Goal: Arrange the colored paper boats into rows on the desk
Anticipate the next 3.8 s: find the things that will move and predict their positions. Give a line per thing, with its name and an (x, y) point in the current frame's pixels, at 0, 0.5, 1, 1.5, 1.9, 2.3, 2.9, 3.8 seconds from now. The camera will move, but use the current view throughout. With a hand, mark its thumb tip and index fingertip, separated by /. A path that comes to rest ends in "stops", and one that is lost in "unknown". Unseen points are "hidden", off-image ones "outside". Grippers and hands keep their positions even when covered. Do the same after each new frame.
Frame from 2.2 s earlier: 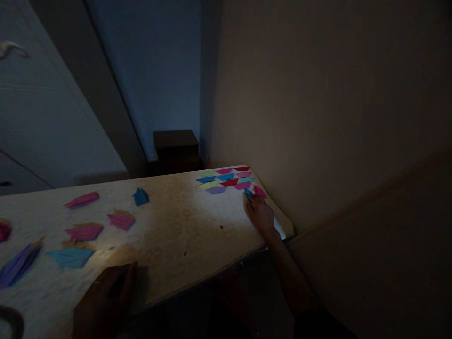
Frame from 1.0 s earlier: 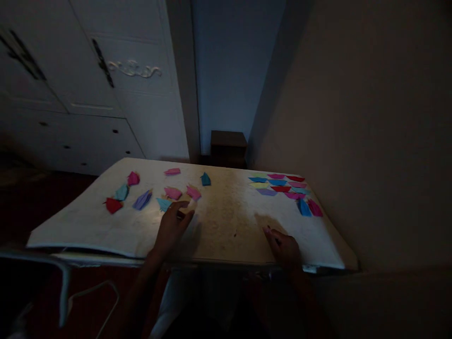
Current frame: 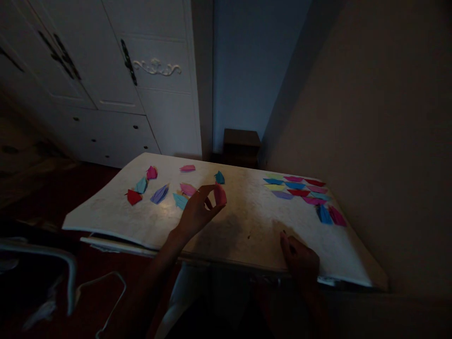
pink paper boat: (220, 196) (279, 208) (312, 211) stops
blue paper boat: (220, 178) (220, 178) (220, 178) (220, 178) (220, 178) (220, 178) (220, 178) (229, 183)
left hand: (224, 204)/(219, 187) (283, 221)/(281, 203) (314, 220)/(313, 210) (315, 218)/(312, 206) (310, 219)/(309, 201) (265, 214)/(265, 205) (204, 215)/(203, 220) (205, 215)/(205, 219)
right hand: (281, 236)/(283, 248) (282, 238)/(283, 252) (286, 239)/(284, 253) (286, 241)/(287, 257) (287, 242)/(286, 258) (287, 243)/(294, 261) (249, 207)/(252, 211) (227, 187)/(228, 177)

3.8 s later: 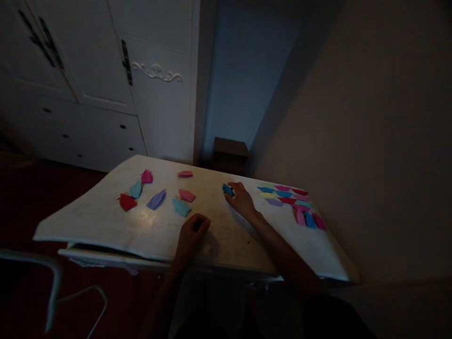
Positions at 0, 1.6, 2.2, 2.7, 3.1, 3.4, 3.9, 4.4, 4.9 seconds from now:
blue paper boat: (228, 190) (287, 213) (289, 212) (290, 215) stops
light blue paper boat: (181, 207) (181, 207) (181, 207) (181, 207) (181, 207) (181, 207) (185, 208) (206, 207) (272, 214)
left hand: (209, 220)/(208, 225) (207, 220)/(203, 223) (211, 222)/(205, 222) (208, 219)/(203, 220) (205, 218)/(203, 221) (183, 210)/(179, 203) (186, 214)/(185, 203) (208, 217)/(202, 204) (275, 220)/(273, 211)
right hand: (226, 194)/(227, 184) (282, 223)/(284, 216) (282, 221)/(288, 213) (277, 231)/(271, 233) (261, 232)/(262, 249) (258, 235)/(263, 255) (258, 236)/(262, 253) (258, 235)/(262, 252) (264, 234)/(267, 255)

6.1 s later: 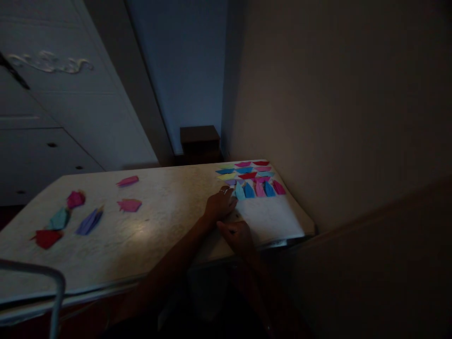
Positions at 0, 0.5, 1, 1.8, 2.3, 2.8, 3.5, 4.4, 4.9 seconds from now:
pink paper boat: (130, 205) (130, 205) (130, 205) (147, 207) (209, 205) (279, 203) (288, 204) (281, 210) (281, 210)
left hand: (235, 200)/(233, 190) (182, 220)/(187, 216) (123, 234)/(133, 230) (126, 234)/(135, 230) (131, 234)/(138, 229) (184, 229)/(185, 226) (197, 228)/(198, 225) (89, 236)/(99, 231) (93, 230)/(85, 223)
right hand: (218, 223)/(231, 239) (215, 223)/(231, 236) (141, 211)/(147, 212) (145, 211)/(150, 204) (208, 208)/(212, 202) (275, 206)/(276, 202) (285, 203)/(288, 197) (205, 232)/(215, 240) (208, 230)/(213, 234)

